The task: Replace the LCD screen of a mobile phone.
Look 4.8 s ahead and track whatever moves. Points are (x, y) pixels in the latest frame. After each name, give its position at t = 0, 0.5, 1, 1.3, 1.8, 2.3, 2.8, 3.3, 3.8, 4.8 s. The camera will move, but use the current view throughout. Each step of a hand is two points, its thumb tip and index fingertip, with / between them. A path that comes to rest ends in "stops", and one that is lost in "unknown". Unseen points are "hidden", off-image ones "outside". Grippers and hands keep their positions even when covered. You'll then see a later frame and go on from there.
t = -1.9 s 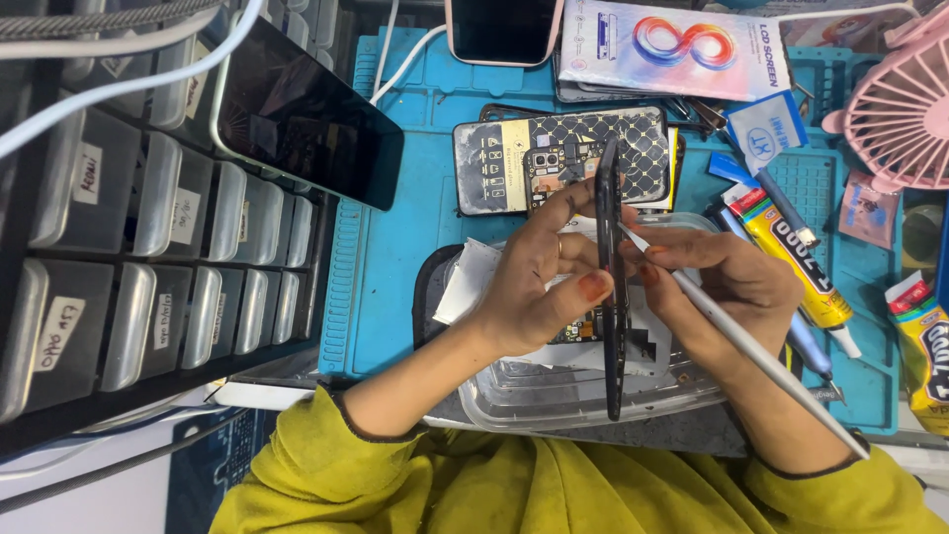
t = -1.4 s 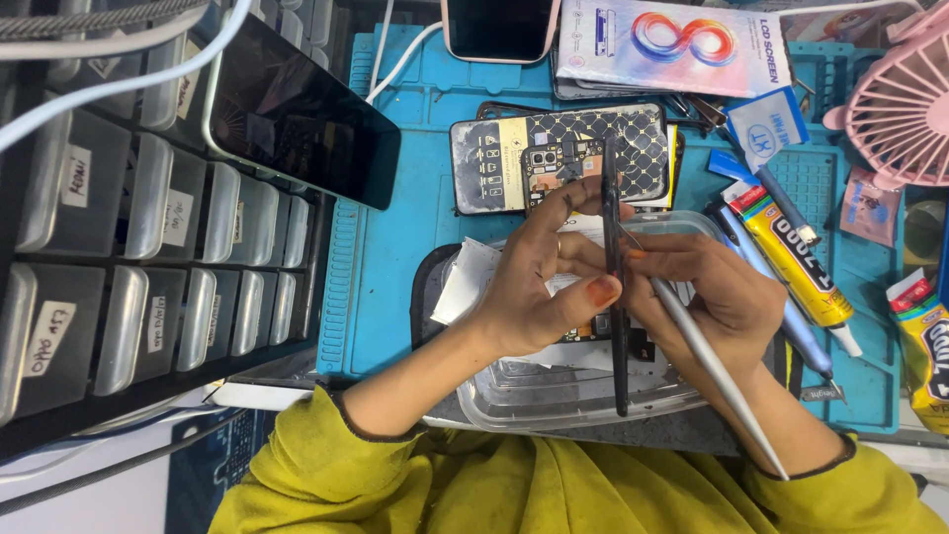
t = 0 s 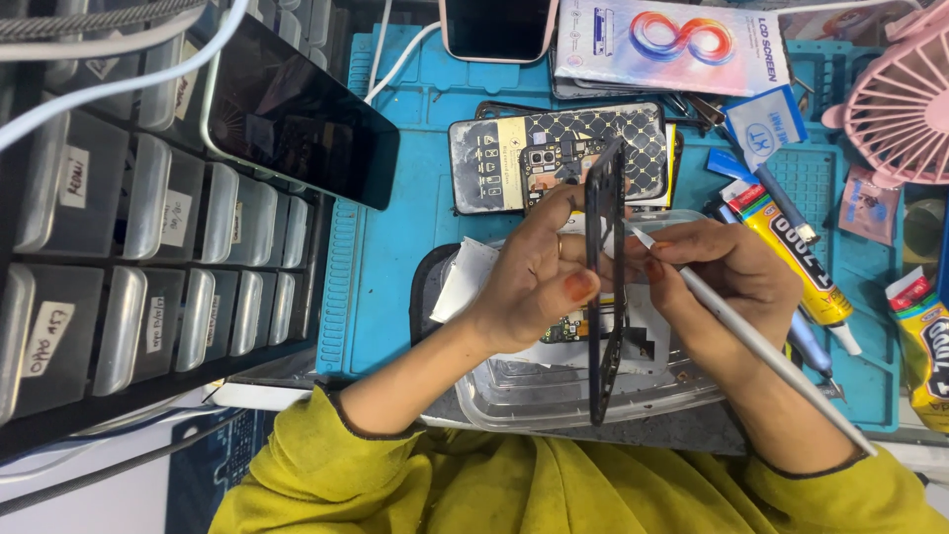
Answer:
black plastic phone midframe: (605, 279) (613, 276) (611, 275) (612, 276) (608, 274) (609, 274) (608, 274) (604, 273) (537, 224) (592, 226)
silver craft knife: (752, 340) (735, 376) (730, 376) (718, 379) (718, 377) (695, 383) (712, 387) (733, 363) (710, 300) (706, 224)
left hand: (594, 280)/(616, 211) (615, 302)/(619, 187) (613, 299)/(613, 188) (614, 297)/(609, 190) (610, 291)/(604, 184) (613, 292)/(606, 184) (607, 288)/(599, 181) (605, 283)/(603, 186) (526, 182)/(515, 123) (540, 202)/(532, 174)
right hand: (653, 265)/(666, 263) (638, 284)/(650, 290) (637, 281)/(651, 291) (632, 276)/(640, 291) (631, 279)/(640, 291) (618, 281)/(629, 296) (631, 280)/(639, 295) (651, 270)/(656, 273) (731, 224)/(698, 208) (642, 250)/(630, 212)

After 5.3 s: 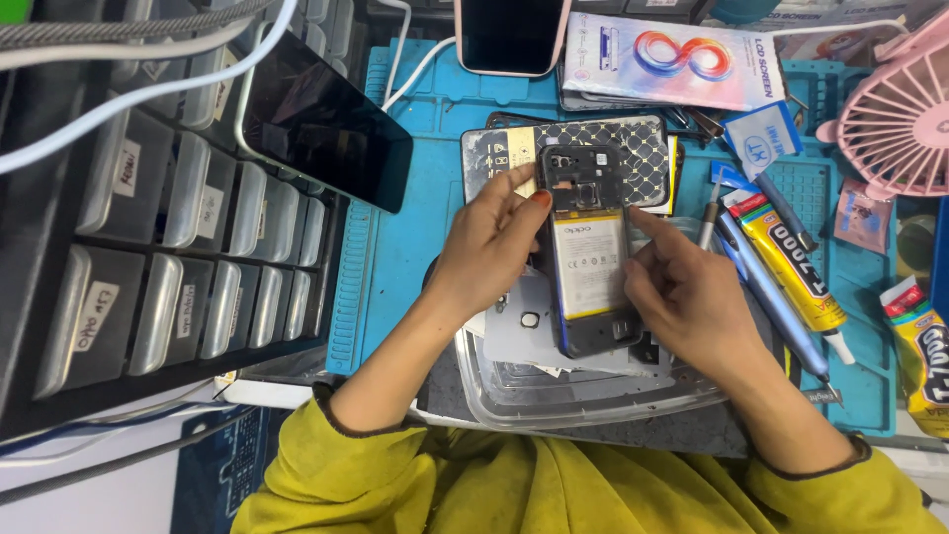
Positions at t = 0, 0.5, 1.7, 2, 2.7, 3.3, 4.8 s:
black plastic phone midframe: (590, 249) (587, 245) (587, 221) (558, 186) (601, 173) (633, 178) (622, 205)
Oppo phone with new LCD screen: (589, 252) (588, 248) (590, 225) (564, 190) (611, 175) (641, 178) (684, 196)
left hand: (545, 193)/(538, 174) (537, 170)/(576, 198) (546, 197)/(565, 169) (509, 170)/(524, 155) (454, 137)/(514, 154) (506, 155)/(541, 177) (518, 160)/(557, 154)
right hand: (635, 267)/(630, 216) (647, 260)/(636, 211) (636, 260)/(642, 201) (738, 217)/(742, 178) (690, 232)/(673, 206) (740, 198)/(708, 184) (778, 147)/(734, 134)

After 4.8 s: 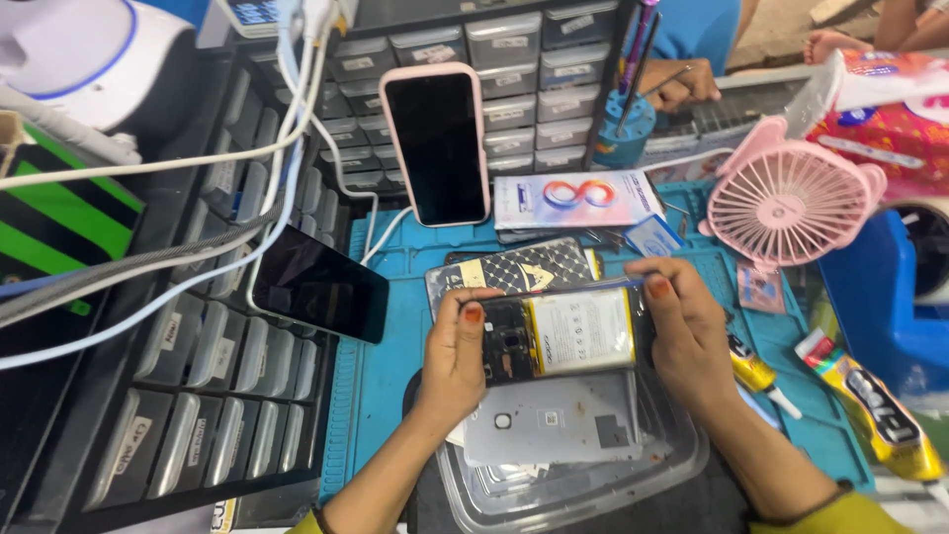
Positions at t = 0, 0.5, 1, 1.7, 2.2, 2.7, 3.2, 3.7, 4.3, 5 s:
black plastic phone midframe: (564, 332) (548, 319) (537, 305) (547, 310) (556, 308) (548, 322) (529, 320) hidden hidden (552, 340)
Oppo phone with new LCD screen: (568, 332) (551, 319) (540, 305) (548, 319) (555, 322) (549, 329) (531, 320) (570, 273) (562, 316) (552, 343)
left hand: (475, 310)/(507, 300) (446, 298)/(477, 291) (439, 278)/(463, 255) (450, 294)/(500, 299) (489, 323)/(500, 307) (500, 331)/(511, 317) (495, 343)/(490, 309) (529, 357)/(481, 268) (516, 339)/(524, 299) (510, 349)/(528, 336)
right hand: (665, 276)/(637, 268) (639, 249)/(616, 261) (619, 276)/(597, 238) (619, 327)/(598, 304) (608, 303)/(596, 294) (588, 320)/(584, 309) (590, 317)/(579, 305) (604, 300)/(597, 292) (584, 318)/(609, 250) (574, 344)/(569, 338)

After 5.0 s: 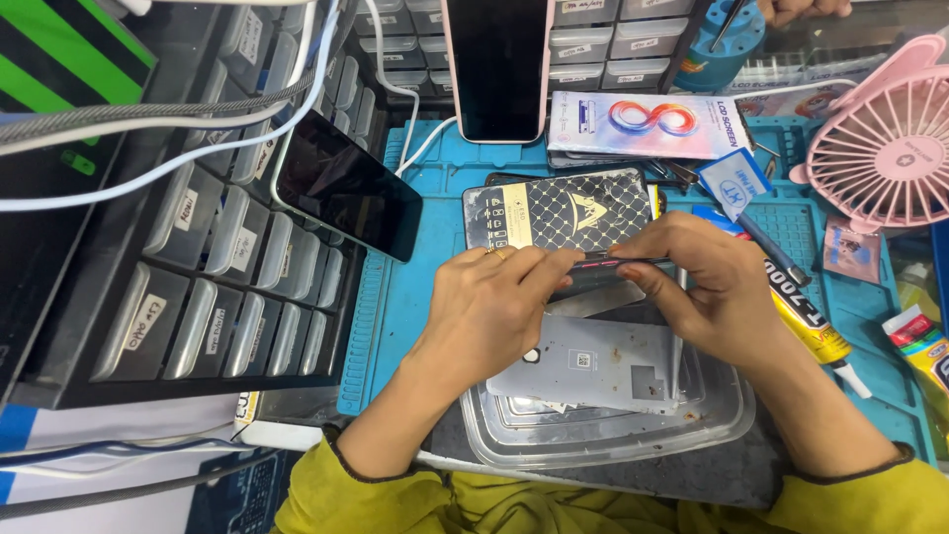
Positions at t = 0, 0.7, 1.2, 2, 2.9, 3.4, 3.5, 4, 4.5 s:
Oppo phone with new LCD screen: (601, 266) (602, 278) (601, 270) (597, 273) (601, 208) (619, 191) (627, 219) (603, 278) (617, 269)
left hand: (552, 269)/(575, 256) (578, 275)/(584, 265) (574, 270)/(584, 264) (575, 268)/(585, 260) (541, 231)/(553, 210) (575, 256)/(574, 218) (544, 248)/(559, 218) (582, 278)/(595, 266) (577, 270)/(584, 258)
right hand: (625, 268)/(620, 262) (606, 288)/(597, 258) (611, 275)/(613, 271) (614, 286)/(623, 272) (619, 255)/(615, 180) (617, 256)/(638, 185) (643, 236)/(741, 154) (609, 270)/(621, 271) (631, 266)/(651, 259)

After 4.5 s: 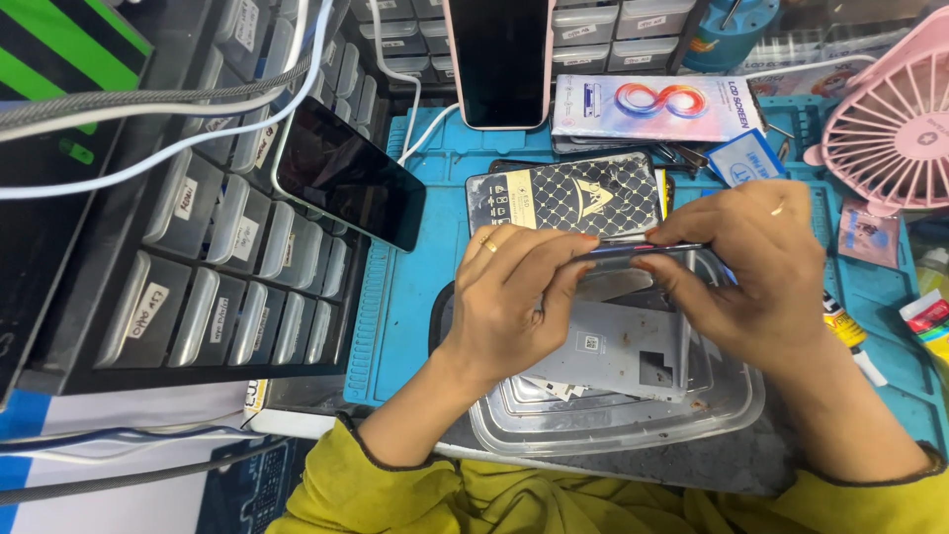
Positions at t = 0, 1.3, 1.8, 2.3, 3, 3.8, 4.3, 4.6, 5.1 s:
black plastic phone midframe: (623, 251) hidden (627, 215) hidden hidden hidden (582, 217) (583, 221) hidden
Oppo phone with new LCD screen: (623, 255) (586, 202) (631, 215) (596, 237) (686, 153) (630, 181) (597, 212) (599, 220) (608, 220)
left hand: (581, 257)/(588, 244) (553, 219)/(557, 213) (619, 285)/(612, 225) (569, 238)/(555, 147) (613, 278)/(562, 305) (588, 258)/(548, 290) (611, 334)/(573, 311) (590, 325)/(565, 312) (587, 256)/(560, 233)
right hand: (638, 253)/(659, 245) (606, 277)/(633, 205) (654, 242)/(614, 193) (582, 324)/(608, 189) (635, 242)/(731, 129) (595, 273)/(660, 146) (607, 298)/(588, 183) (611, 299)/(599, 180) (580, 299)/(633, 179)

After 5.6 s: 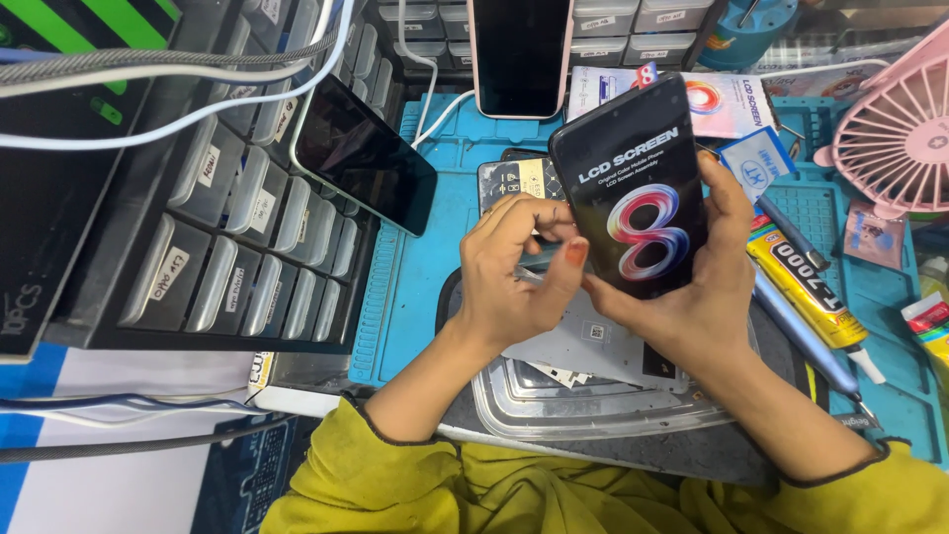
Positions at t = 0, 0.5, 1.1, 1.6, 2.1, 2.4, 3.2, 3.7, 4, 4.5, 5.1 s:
Oppo phone with new LCD screen: (638, 193) (654, 182) (657, 179) (660, 179) (629, 177) (642, 179) (631, 178) (604, 201) (605, 206) (604, 206) (562, 255)
left hand: (578, 242)/(573, 233) (607, 264)/(591, 193) (609, 273)/(587, 195) (611, 281)/(597, 195) (604, 274)/(563, 142) (612, 288)/(574, 149) (573, 251)/(566, 155) (532, 191)/(549, 205) (537, 202)/(552, 215) (537, 205)/(541, 225) (517, 251)/(517, 156)
right hand: (588, 273)/(708, 162) (605, 260)/(729, 165) (602, 263)/(735, 168) (599, 262)/(734, 162) (608, 278)/(707, 166) (630, 256)/(710, 174) (594, 280)/(699, 154) (556, 329)/(682, 175) (555, 335)/(683, 169) (555, 338)/(680, 177) (559, 401)/(601, 200)

